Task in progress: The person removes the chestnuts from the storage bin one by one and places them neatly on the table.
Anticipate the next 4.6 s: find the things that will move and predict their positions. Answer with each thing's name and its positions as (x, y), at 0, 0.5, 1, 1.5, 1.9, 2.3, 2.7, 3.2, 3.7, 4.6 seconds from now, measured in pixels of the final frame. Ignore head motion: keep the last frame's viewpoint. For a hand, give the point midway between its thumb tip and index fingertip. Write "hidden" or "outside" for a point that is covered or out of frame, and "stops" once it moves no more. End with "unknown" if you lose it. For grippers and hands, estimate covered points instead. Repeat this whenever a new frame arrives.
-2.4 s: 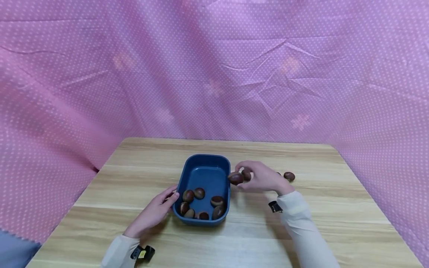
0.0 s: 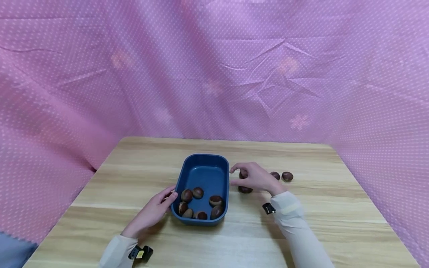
brown chestnut: (216, 201) (216, 201) (216, 201) (215, 201) (213, 201) (210, 202) (206, 199) (223, 186) (250, 179) (262, 185)
right hand: (227, 178) (215, 187) (211, 195) (211, 201) (211, 201) (209, 203) (202, 201) (218, 188) (246, 182) (260, 191)

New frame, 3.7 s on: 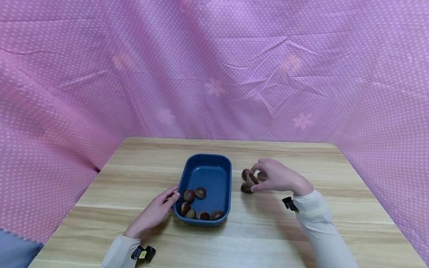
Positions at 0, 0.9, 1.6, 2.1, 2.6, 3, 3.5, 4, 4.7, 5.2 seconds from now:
brown chestnut: (252, 179) (265, 186) stops
brown chestnut: (200, 193) (200, 193) (200, 193) (200, 193) (200, 193) (200, 193) (200, 193) (200, 193) (198, 188) (227, 174)
right hand: (248, 183) (262, 191) (255, 177) (221, 173) (199, 186) (197, 193) (196, 195) (195, 195) (194, 189) (222, 177)

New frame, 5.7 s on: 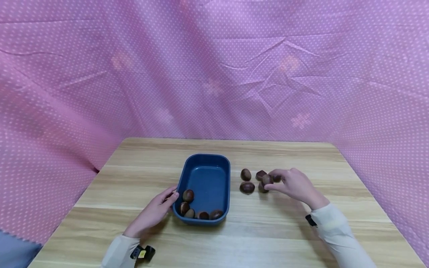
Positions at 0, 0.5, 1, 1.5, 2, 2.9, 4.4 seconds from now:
brown chestnut: (267, 181) (277, 187) (275, 189) (278, 187) stops
brown chestnut: (216, 214) (216, 214) (216, 214) (216, 214) (216, 214) (216, 214) (225, 192)
right hand: (262, 181) (273, 187) (273, 189) (275, 183) (268, 185) (208, 207) (221, 197)

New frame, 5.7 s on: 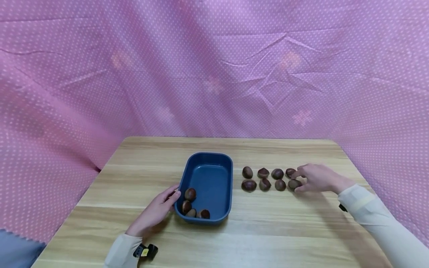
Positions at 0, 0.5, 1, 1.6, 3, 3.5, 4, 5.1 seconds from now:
brown chestnut: (204, 214) (204, 214) (204, 214) (204, 214) (204, 214) (208, 205) (223, 193) (250, 197)
right hand: (289, 186) (288, 187) (287, 182) (238, 183) (200, 217) (204, 208) (219, 195) (246, 200)

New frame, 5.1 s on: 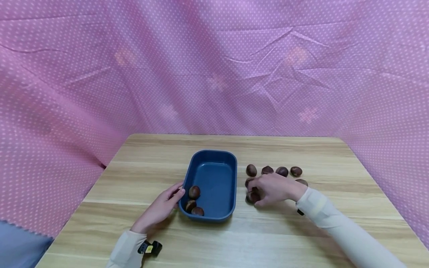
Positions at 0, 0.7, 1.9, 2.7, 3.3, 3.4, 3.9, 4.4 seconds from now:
brown chestnut: (198, 211) (198, 211) (198, 211) (198, 211) (200, 210) (203, 205) (229, 188) (262, 189)
right hand: (250, 199) (246, 192) (201, 206) (192, 215) (196, 212) (198, 209) (224, 192) (256, 193)

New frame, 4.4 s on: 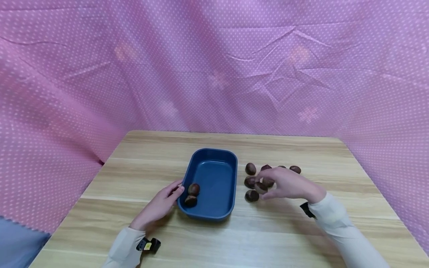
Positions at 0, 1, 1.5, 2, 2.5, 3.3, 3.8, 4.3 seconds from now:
brown chestnut: (261, 188) (270, 196) stops
brown chestnut: (194, 189) (194, 189) (194, 189) (194, 189) (194, 189) (195, 190) (207, 180) (249, 177)
right hand: (255, 191) (265, 200) (252, 189) (217, 180) (197, 186) (190, 191) (204, 182) (245, 180)

